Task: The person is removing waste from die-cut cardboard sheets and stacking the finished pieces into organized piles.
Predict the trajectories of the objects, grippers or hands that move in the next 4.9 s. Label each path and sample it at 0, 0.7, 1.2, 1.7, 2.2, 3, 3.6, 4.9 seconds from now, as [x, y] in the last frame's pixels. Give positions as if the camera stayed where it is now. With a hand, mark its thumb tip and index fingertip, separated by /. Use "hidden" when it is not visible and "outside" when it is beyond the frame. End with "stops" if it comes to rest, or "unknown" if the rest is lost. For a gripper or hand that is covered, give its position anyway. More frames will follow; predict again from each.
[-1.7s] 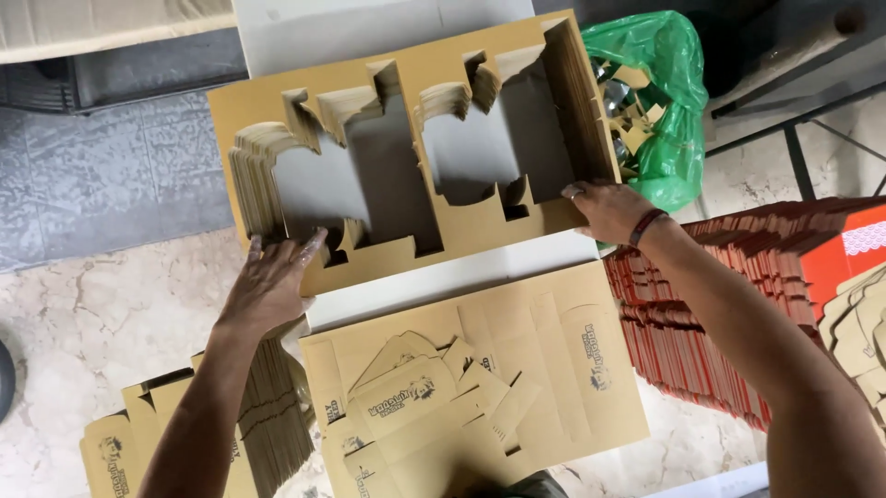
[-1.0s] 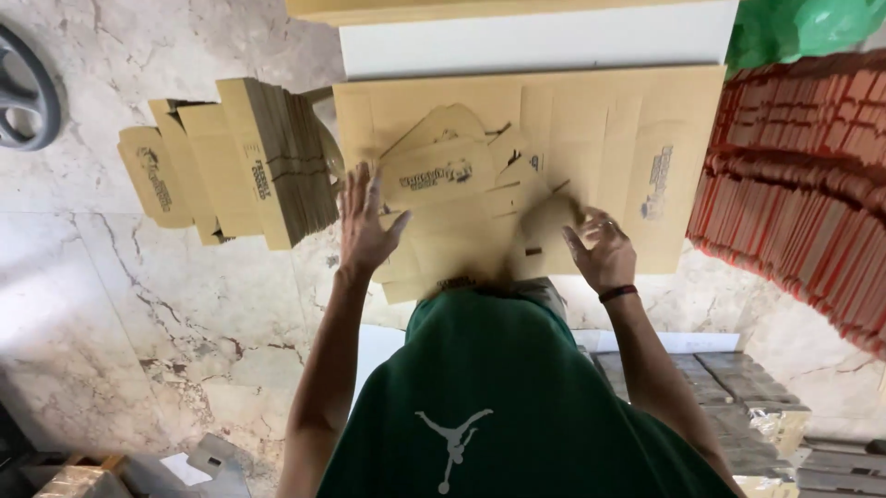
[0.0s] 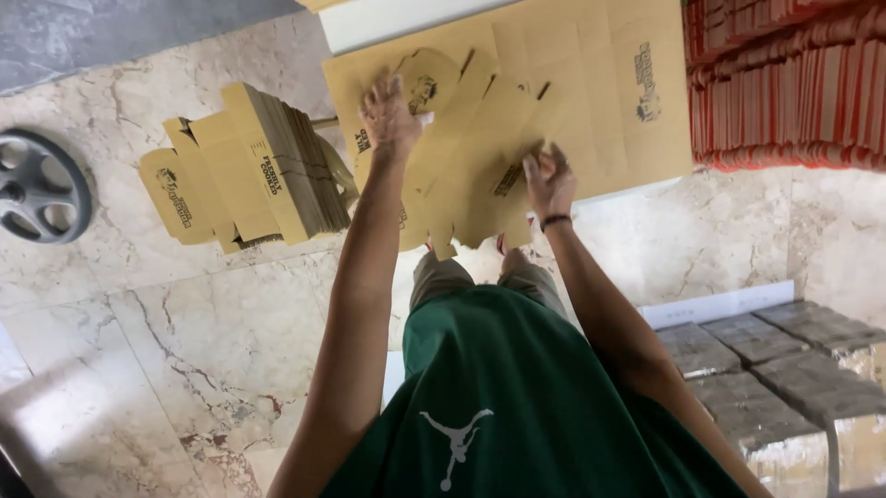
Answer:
bunch of printed cardboard box blanks: [457, 152] [436, 170] [445, 181] [443, 184] [432, 175] [406, 194] [324, 180] [225, 185]
left hand: [427, 119]/[393, 73] [377, 197]/[345, 168] [400, 209]/[358, 195] [394, 212]/[358, 187] [367, 194]/[336, 167] [342, 215]/[336, 173] [234, 195]/[221, 154] [265, 240]/[278, 245]
right hand: [530, 158]/[559, 145] [511, 127]/[517, 111] [503, 173]/[519, 148] [498, 176]/[514, 146] [484, 171]/[511, 154] [474, 197]/[479, 171] [408, 168]/[410, 151] [214, 141]/[205, 104]

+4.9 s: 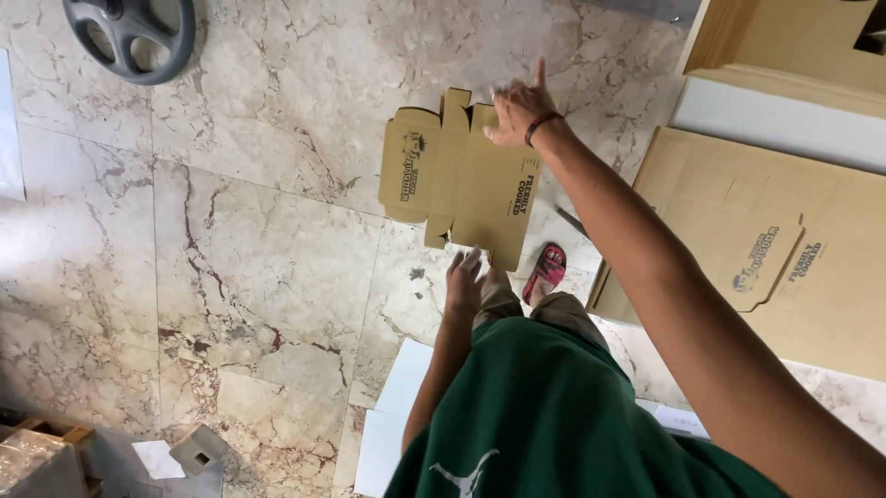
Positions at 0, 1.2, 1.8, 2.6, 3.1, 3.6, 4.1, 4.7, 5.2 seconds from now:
batch of die-cut cardboard sheets: [789, 263] [780, 261] [787, 259] [795, 263] [787, 261] [816, 264] outside [870, 286] [874, 286]
left hand: [477, 251]/[467, 250] [633, 300]/[612, 278] [683, 162]/[700, 125] [669, 162]/[684, 138] [668, 167]/[681, 131] [770, 181]/[739, 168] [788, 251]/[793, 239] [698, 219]/[702, 196] [680, 161]/[673, 134]
right hand: [487, 133]/[495, 89] [877, 351]/[868, 351] outside [877, 358]/outside [869, 356]/[880, 360] [864, 357]/[877, 355] outside outside outside

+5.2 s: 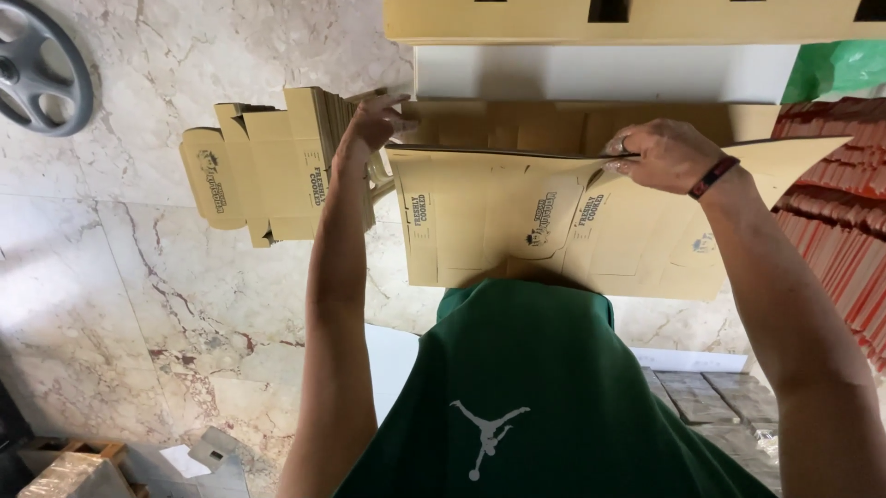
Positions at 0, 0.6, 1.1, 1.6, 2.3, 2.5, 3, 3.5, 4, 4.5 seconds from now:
batch of die-cut cardboard sheets: [581, 214] [581, 211] [587, 217] [583, 210] [594, 234] [590, 241] [577, 242] [580, 227] [600, 235] [568, 225]
left hand: [416, 126]/[412, 100] [402, 143]/[398, 95] [423, 250]/[438, 227] [442, 271]/[434, 246] [430, 255]/[424, 239] [420, 250]/[430, 249] [382, 276]/[433, 253] [441, 272]/[442, 257] [422, 282]/[439, 259] [391, 272]/[386, 260]
right hand: [615, 163]/[615, 164] [607, 161]/[612, 155] [602, 153]/[613, 144] [610, 300]/[600, 318] [536, 298]/[499, 315] [554, 291]/[528, 279] [535, 273]/[527, 263] [612, 287]/[580, 277] [728, 294]/[705, 264] [684, 322]/[689, 312]

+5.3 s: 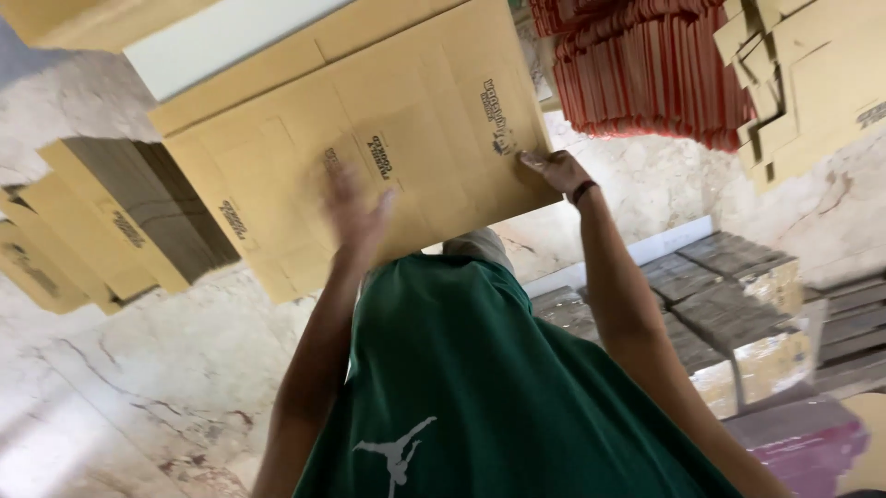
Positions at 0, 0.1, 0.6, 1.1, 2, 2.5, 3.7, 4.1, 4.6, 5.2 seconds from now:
batch of die-cut cardboard sheets: [371, 155] [368, 156] [368, 145] [375, 151] [372, 150] [376, 154] [391, 159] [407, 160] stops
left hand: [387, 192]/[343, 166] [477, 153]/[430, 112] [471, 153]/[461, 75] [473, 154]/[469, 90] [450, 158]/[464, 101] [405, 169]/[466, 165] [418, 185]/[475, 172] [425, 180]/[488, 161] [485, 182]/[499, 119] [465, 165]/[502, 114]
right hand: [521, 164]/[525, 162] [514, 156]/[526, 159] [518, 151]/[538, 172] [513, 81]/[514, 95] [587, 106]/[603, 100] [404, 234]/[402, 225] [431, 225]/[436, 254] [470, 216]/[449, 221] [484, 191]/[476, 198] [487, 188]/[481, 190]

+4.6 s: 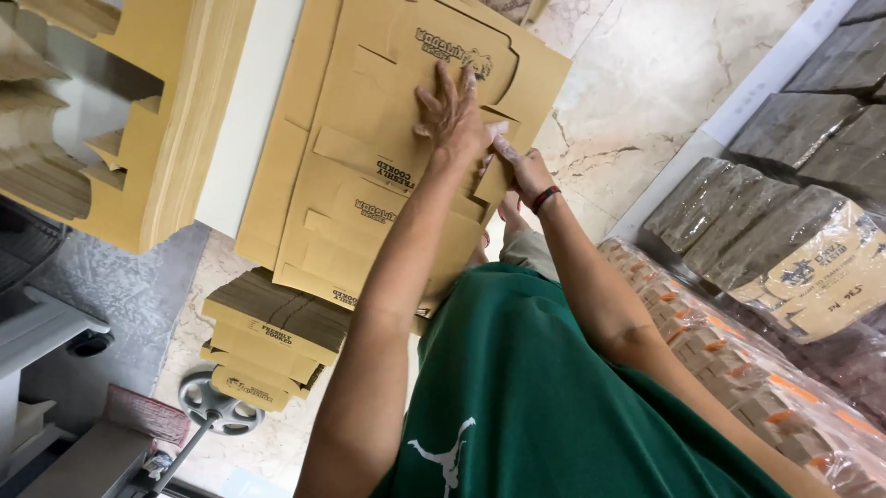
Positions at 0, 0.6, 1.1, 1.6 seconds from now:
batch of die-cut cardboard sheets: [408, 163] [406, 158] [410, 165] [407, 188]
left hand: [495, 129]/[467, 63] [465, 129]/[466, 56] [455, 124]/[469, 68] [303, 222]/[277, 213]
right hand: [496, 139]/[495, 151] [498, 134]/[495, 140] [497, 139]/[511, 165] [438, 296]/[438, 292]

